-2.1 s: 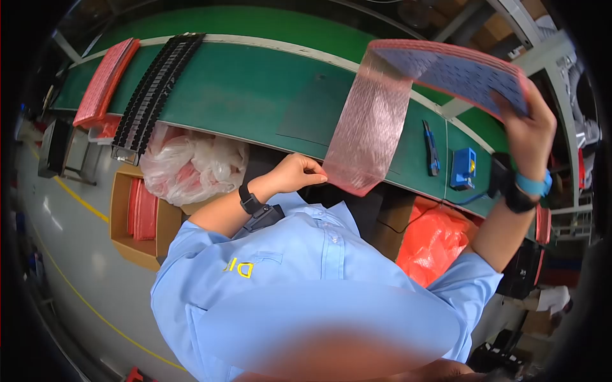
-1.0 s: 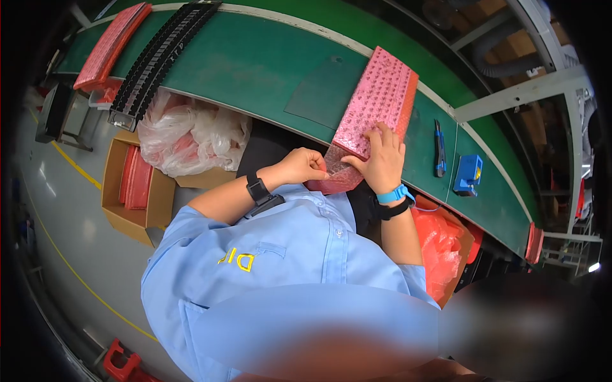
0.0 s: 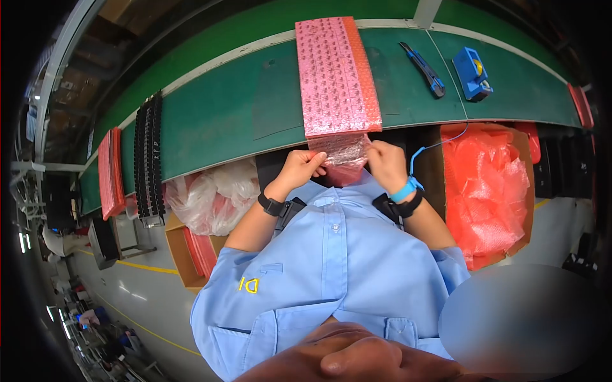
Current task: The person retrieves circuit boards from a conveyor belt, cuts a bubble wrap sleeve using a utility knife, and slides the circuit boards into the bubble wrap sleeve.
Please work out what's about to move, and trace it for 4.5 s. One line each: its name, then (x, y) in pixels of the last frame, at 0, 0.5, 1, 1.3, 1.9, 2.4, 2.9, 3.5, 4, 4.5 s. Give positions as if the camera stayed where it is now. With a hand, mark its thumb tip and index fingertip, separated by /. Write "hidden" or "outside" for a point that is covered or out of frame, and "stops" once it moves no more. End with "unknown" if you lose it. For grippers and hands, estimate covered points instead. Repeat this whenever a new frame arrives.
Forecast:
left hand: (325, 158)/(326, 164) (324, 159)/(325, 158) (314, 130)/(314, 132) (316, 139)/(314, 138) (315, 146)/(313, 134) (320, 149)/(320, 153) (329, 158)/(325, 136) (320, 149)/(327, 150) (293, 156)/(292, 154) (288, 120)/(280, 108)
right hand: (365, 145)/(369, 151) (369, 150)/(369, 147) (344, 121)/(343, 110) (333, 139)/(328, 133) (370, 136)/(363, 134) (379, 118)/(374, 121) (349, 137)/(352, 120) (339, 135)/(335, 124) (339, 121)/(338, 111) (490, 208)/(476, 210)

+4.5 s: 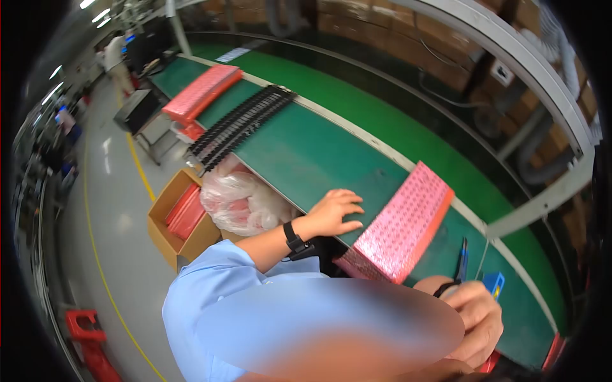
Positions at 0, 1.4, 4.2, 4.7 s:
right hand: (440, 368)/(433, 366) (464, 317)/(466, 319) (470, 313)/(480, 317) (469, 312)/(479, 316)

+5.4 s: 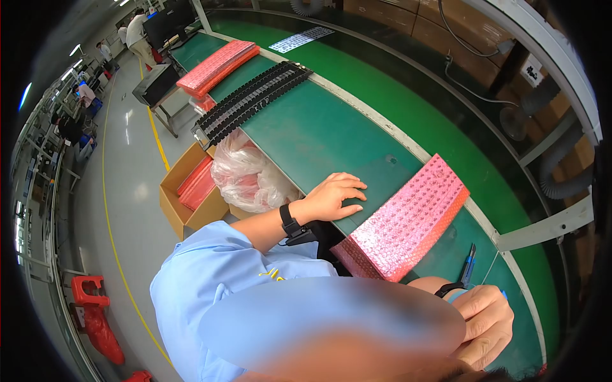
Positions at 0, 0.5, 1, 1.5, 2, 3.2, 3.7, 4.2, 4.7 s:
pink bubble-wrapped bundle of circuit boards: (412, 219) (412, 219) (412, 214) (410, 207) (422, 198) (414, 216) (397, 223) stops
white keyboard circuit board: (301, 39) (301, 39) (301, 39) (301, 39) (345, 17) (442, 59) (424, 204) (413, 215) (484, 220)
left hand: (358, 209)/(363, 200) (357, 208)/(363, 198) (347, 139)/(353, 129) (322, 71)/(316, 64) (316, 65)/(306, 61) (334, 39)/(341, 45) (371, 215)/(386, 213) (349, 243)/(367, 208) (356, 211)/(366, 184)
right hand: (448, 346)/(461, 349) (427, 348)/(432, 329) (371, 254)/(394, 231) (408, 248)/(422, 238) (414, 242)/(417, 242) (409, 249)/(421, 246) (381, 256)/(392, 235) (387, 269)/(389, 247) (519, 295)/(513, 271)

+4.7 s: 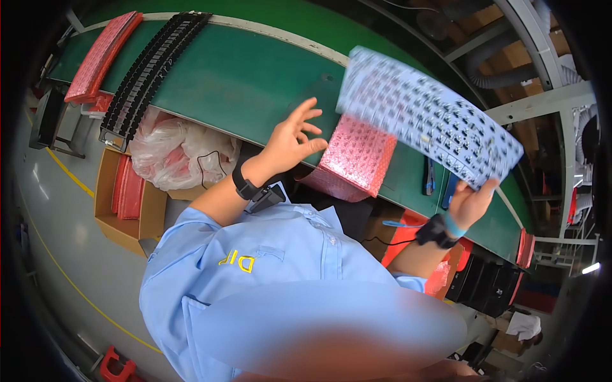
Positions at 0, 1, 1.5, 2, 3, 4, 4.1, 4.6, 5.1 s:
pink bubble-wrapped bundle of circuit boards: (361, 148) (361, 148) (361, 148) (367, 130) (467, 84) (362, 138) (363, 139) (382, 151) (381, 142)
white keyboard circuit board: (428, 115) (366, 127) (364, 125) (365, 120) (473, 95) hidden hidden hidden hidden
left hand: (326, 141)/(324, 110) (328, 173)/(335, 143) (327, 171)/(334, 143) (328, 175)/(336, 141) (327, 196)/(329, 186) (316, 204)/(319, 209) (310, 204)/(313, 209) (339, 141)/(355, 147) (351, 177)/(364, 164)
right hand: (499, 180)/(486, 160) (394, 86)/(400, 84) (395, 88)/(400, 85) (381, 81)/(383, 77) (534, 100)/(544, 68) (330, 194)/(342, 172) (349, 202)/(357, 181) (363, 194)/(383, 179) (366, 195)/(358, 195)

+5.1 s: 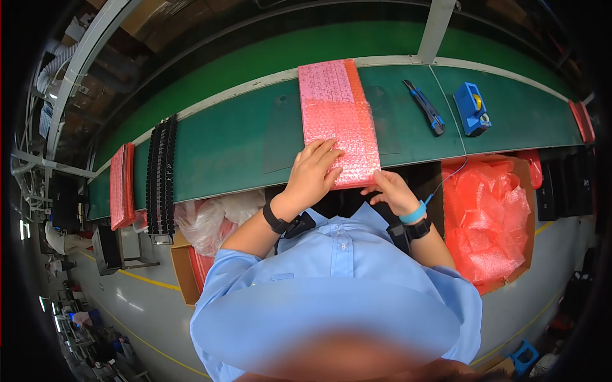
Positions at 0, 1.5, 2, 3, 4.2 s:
pink bubble-wrapped bundle of circuit boards: (338, 122) (326, 140) (333, 139) (330, 139) (306, 149)
left hand: (338, 169)/(341, 150) (330, 182)/(324, 150) (330, 179)/(321, 150) (327, 177)/(318, 147) (328, 171)/(321, 143)
right hand: (367, 175)/(364, 179) (425, 100)/(430, 107) (485, 111)/(483, 122) (462, 126)/(468, 139) (321, 131)/(327, 111)

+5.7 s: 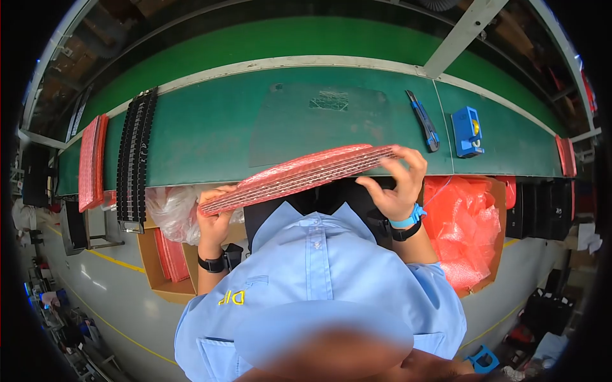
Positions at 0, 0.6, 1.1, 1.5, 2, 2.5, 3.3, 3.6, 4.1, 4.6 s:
pink bubble-wrapped bundle of circuit boards: (298, 177) (300, 177) (301, 178) (300, 178) (300, 177) (296, 157) (80, 162) (89, 162) (102, 163) (102, 163)
left hand: (235, 205)/(223, 193) (235, 204)/(222, 192) (235, 203)/(223, 192) (234, 203)/(222, 193) (235, 203)/(223, 192) (215, 188)/(207, 167) (73, 200)/(69, 195) (75, 196)/(79, 195) (106, 372)/(91, 356) unknown
right hand: (359, 178)/(382, 158) (358, 173)/(369, 168) (360, 171)/(369, 169) (361, 169)/(368, 161) (360, 170)/(367, 161) (358, 145)/(357, 130) (306, 148)/(309, 151) stops

